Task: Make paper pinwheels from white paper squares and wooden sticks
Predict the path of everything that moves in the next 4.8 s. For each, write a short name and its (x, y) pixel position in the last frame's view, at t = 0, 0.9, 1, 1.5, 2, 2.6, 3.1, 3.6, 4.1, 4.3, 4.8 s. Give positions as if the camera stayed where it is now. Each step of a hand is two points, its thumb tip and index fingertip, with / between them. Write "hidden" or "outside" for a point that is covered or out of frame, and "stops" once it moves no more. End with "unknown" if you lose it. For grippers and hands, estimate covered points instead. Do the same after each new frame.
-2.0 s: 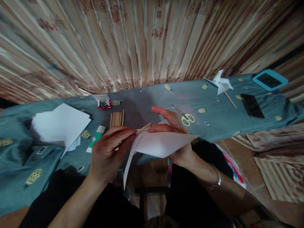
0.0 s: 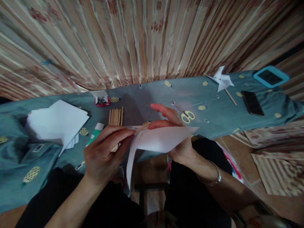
wooden stick: (115, 147) (117, 148) (117, 148) (116, 147) (116, 147) (116, 147) (112, 147) (111, 146) (108, 149) stops
left hand: (131, 136)/(137, 133) (131, 135)/(137, 134) (131, 135)/(136, 134) (132, 134)/(136, 134) (132, 134)/(135, 134) (130, 136)/(137, 135) (131, 141)/(136, 136) (130, 141)/(137, 137) (129, 141)/(136, 137) stops
right hand: (151, 138)/(148, 131) (151, 136)/(147, 125) (152, 137)/(148, 126) (152, 137)/(148, 128) (154, 137)/(148, 129) (151, 137)/(147, 118) (153, 137)/(149, 130) (153, 135)/(149, 122) (149, 140)/(142, 127) (148, 140)/(141, 126) (151, 142)/(139, 129)

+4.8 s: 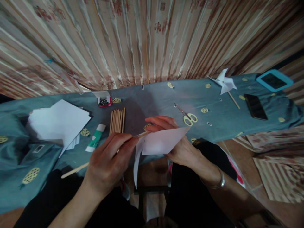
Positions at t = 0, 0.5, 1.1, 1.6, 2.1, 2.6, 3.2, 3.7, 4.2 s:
white paper pinwheel: (154, 142) (150, 143) (146, 142) (149, 138) (151, 139) (149, 141) (149, 136) (143, 116) (130, 95)
wooden stick: (109, 153) (106, 155) (107, 154) (112, 145) (111, 149) (112, 151) (114, 145) (120, 130) (122, 134)
left hand: (131, 145)/(138, 140) (132, 146)/(137, 143) (132, 145)/(134, 142) (125, 142)/(126, 141) (124, 145)/(125, 145) (123, 150)/(126, 147) (126, 141)/(127, 142) (125, 127)/(129, 129) (128, 126)/(129, 127)
right hand: (154, 145)/(143, 132) (154, 144)/(142, 138) (149, 140)/(143, 143) (152, 136)/(145, 133) (152, 139)/(140, 132) (150, 139)/(143, 140) (151, 134)/(143, 124) (170, 114)/(173, 93) (162, 111)/(157, 106)

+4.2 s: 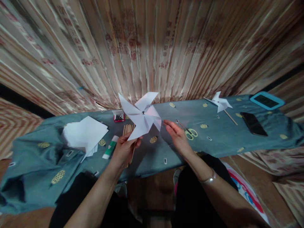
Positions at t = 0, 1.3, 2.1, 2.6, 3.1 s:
white paper pinwheel: (143, 114) (143, 109) (153, 114) stops
wooden stick: (135, 142) (145, 135) (150, 138) stops
left hand: (141, 136)/(141, 137) (148, 137)/(145, 134) (153, 141)/(150, 137) stops
right hand: (166, 125)/(162, 121) (162, 135)/(163, 140) (170, 126)/(170, 128) (159, 135)/(157, 139) (171, 125)/(169, 128)

